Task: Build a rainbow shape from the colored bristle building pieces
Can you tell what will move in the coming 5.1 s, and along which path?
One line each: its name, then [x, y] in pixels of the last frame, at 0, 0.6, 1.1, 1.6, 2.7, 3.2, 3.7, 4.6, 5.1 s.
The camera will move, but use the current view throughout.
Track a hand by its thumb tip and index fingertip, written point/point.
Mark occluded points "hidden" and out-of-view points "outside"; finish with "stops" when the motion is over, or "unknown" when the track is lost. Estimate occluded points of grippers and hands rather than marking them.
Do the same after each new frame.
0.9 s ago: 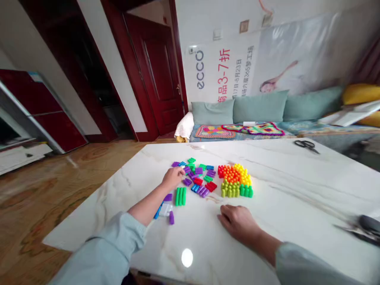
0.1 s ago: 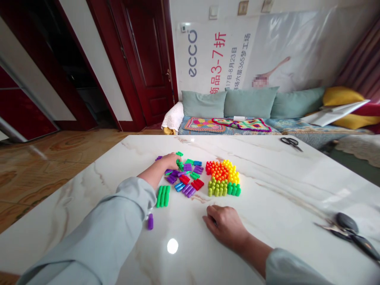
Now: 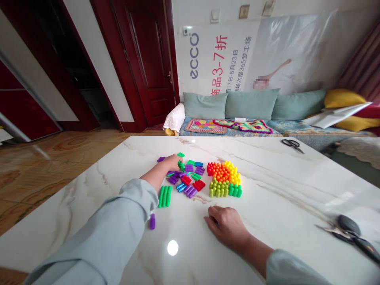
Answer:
short green piece: [180, 154] [180, 154] [180, 154] hidden [179, 168] [175, 173] [184, 184] hidden hidden
left hand: [178, 171]/[182, 166] [172, 175]/[178, 172] [179, 170]/[181, 167] [184, 161]/[187, 158] [176, 176]/[182, 168] [174, 179]/[178, 176] [191, 174]/[190, 169] [204, 173]/[205, 163] [193, 167]/[193, 165]

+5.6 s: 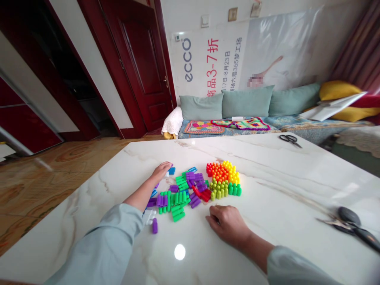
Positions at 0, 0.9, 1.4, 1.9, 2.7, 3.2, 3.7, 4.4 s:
right hand: [211, 216]/[216, 222] [213, 217]/[215, 221] [194, 208]/[192, 209] [180, 201]/[180, 194] [244, 206]/[243, 205] [222, 212]/[218, 207] [167, 210]/[165, 207] [200, 237]/[198, 226]

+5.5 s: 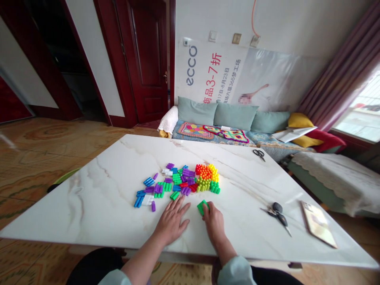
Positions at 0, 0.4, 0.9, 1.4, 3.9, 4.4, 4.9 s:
green three-prong piece: [202, 207] [218, 194] [214, 190] stops
green three-prong piece: [159, 195] [159, 195] [159, 195] [159, 195] [157, 196] [197, 201] [206, 210]
green ridged piece: hidden hidden hidden hidden [160, 191] [200, 197] [216, 206]
right hand: [204, 204]/[203, 209] [219, 197]/[220, 196] [216, 198]/[222, 193] [215, 193]/[221, 187] [157, 202]/[156, 190] [194, 202]/[196, 193] [208, 211]/[212, 202]

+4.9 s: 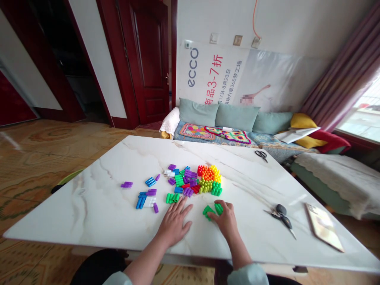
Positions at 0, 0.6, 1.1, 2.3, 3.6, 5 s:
green three-prong piece: [209, 212] [215, 212] [215, 212] [213, 212] [217, 194] [217, 194]
green ridged piece: [219, 208] [222, 198] [219, 198] [218, 190] stops
green bristle piece: [175, 198] [175, 198] [175, 198] [175, 198] [175, 198] [201, 201]
right hand: [211, 212]/[215, 204] [222, 198]/[222, 197] [221, 199]/[221, 202] [215, 201]/[213, 198] [217, 205]/[217, 204] [203, 199]/[200, 199]

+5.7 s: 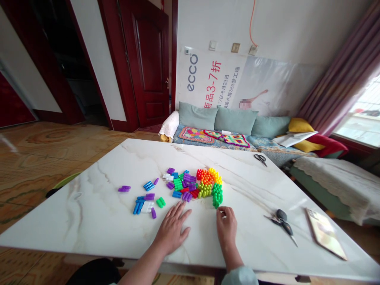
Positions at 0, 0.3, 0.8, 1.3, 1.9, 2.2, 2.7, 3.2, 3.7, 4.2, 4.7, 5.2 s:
green building piece: hidden hidden hidden hidden [177, 188] [178, 186] [178, 186] [180, 187] [182, 186] [184, 213] [185, 205] [185, 205]
left hand: [186, 228]/[192, 210] [186, 228]/[192, 210] [183, 222]/[188, 216] [179, 178]/[183, 171] [176, 178]/[181, 174] [176, 187]/[180, 182] [175, 192]/[179, 184] [173, 189]/[174, 184] [180, 190]/[183, 185] [181, 217]/[187, 209] [187, 201]/[186, 194] [192, 193]/[198, 186]
right hand: [220, 210]/[218, 209] [215, 212]/[212, 211] [200, 220]/[199, 223] stops

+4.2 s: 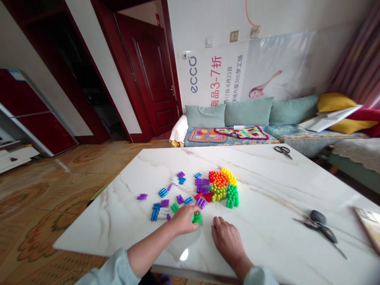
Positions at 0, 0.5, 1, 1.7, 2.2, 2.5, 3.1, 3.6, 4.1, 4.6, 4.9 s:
small green piece: hidden hidden hidden hidden [208, 207] [199, 225] [236, 209] [238, 206] [234, 208] stops
green building piece: [197, 219] [197, 210] [197, 210] [197, 210] hidden hidden hidden hidden hidden hidden hidden
left hand: [195, 222]/[201, 214] [200, 206]/[198, 198] [205, 197]/[211, 189] [208, 192]/[211, 188] [210, 209]/[210, 204] [202, 228]/[200, 223] [210, 223]/[214, 221] [209, 223]/[213, 227] [197, 220]/[201, 211] [199, 219]/[197, 210] [201, 221]/[197, 216]
right hand: [217, 226]/[216, 228] [217, 225]/[216, 228] [218, 225]/[216, 228] [217, 226]/[216, 229] [217, 225]/[215, 227] [214, 228]/[214, 225] [234, 211]/[237, 207] [243, 209]/[242, 201] [221, 222]/[219, 222] stops

